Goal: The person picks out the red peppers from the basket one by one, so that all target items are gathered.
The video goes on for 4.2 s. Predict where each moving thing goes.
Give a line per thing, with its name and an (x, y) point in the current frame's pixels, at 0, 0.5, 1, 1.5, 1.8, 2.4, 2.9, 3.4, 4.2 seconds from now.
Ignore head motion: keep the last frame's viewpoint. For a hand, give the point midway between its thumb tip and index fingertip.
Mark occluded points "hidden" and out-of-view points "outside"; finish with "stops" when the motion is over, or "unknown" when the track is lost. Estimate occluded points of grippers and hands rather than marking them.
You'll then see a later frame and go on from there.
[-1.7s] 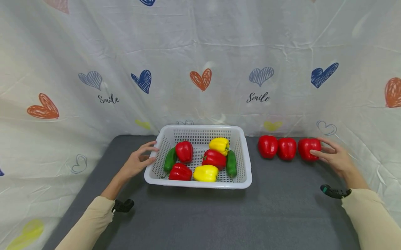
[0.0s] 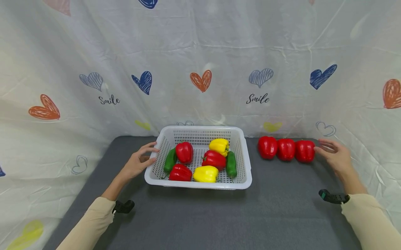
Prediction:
right hand: (314, 144) (308, 138) (291, 135) (267, 134) (253, 131) (221, 136) (208, 145) (205, 152) (204, 160)

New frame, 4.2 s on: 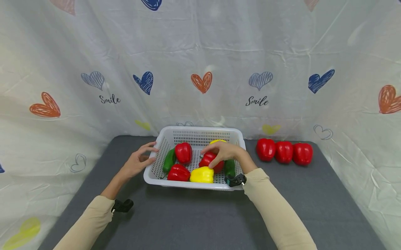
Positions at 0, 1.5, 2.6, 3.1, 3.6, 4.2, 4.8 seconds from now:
red bell pepper: (212, 162) (211, 159) (214, 140) (222, 136) (237, 138) (254, 140) (268, 145)
right hand: (203, 161) (206, 155) (215, 135) (221, 131) (236, 133) (255, 135) (270, 139)

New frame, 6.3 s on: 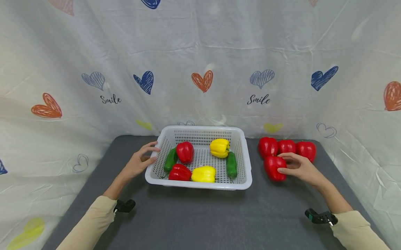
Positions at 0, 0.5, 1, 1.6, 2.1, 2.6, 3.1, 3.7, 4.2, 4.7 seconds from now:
right hand: (278, 163) (277, 166) (277, 166) (288, 154) (278, 144) (255, 134) (233, 128) (213, 128) (199, 130) (190, 134)

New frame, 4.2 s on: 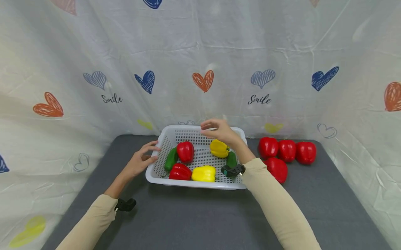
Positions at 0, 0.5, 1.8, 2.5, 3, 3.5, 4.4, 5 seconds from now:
red bell pepper: (185, 151) (185, 151) (185, 152) (187, 146) (195, 138) (206, 134) (226, 136) (245, 137)
right hand: (199, 130) (190, 134) (181, 146) (184, 140) (194, 132) (205, 129) (227, 130) (247, 130)

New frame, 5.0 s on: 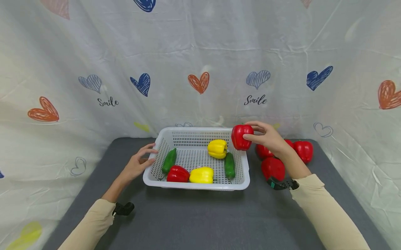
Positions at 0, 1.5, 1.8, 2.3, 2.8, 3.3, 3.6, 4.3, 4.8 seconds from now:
red bell pepper: (242, 138) (290, 154) (295, 159) (298, 169) (295, 173) stops
right hand: (244, 131) (294, 148) (299, 154) (303, 163) (298, 166) (296, 167) (298, 165) (302, 154) (281, 146)

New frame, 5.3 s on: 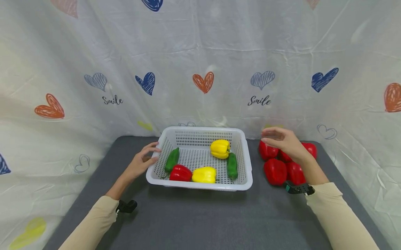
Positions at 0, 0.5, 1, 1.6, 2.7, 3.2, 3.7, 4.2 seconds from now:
right hand: (261, 136) (239, 131) (219, 134) (195, 137) (174, 162) (173, 170) (173, 172) (172, 173)

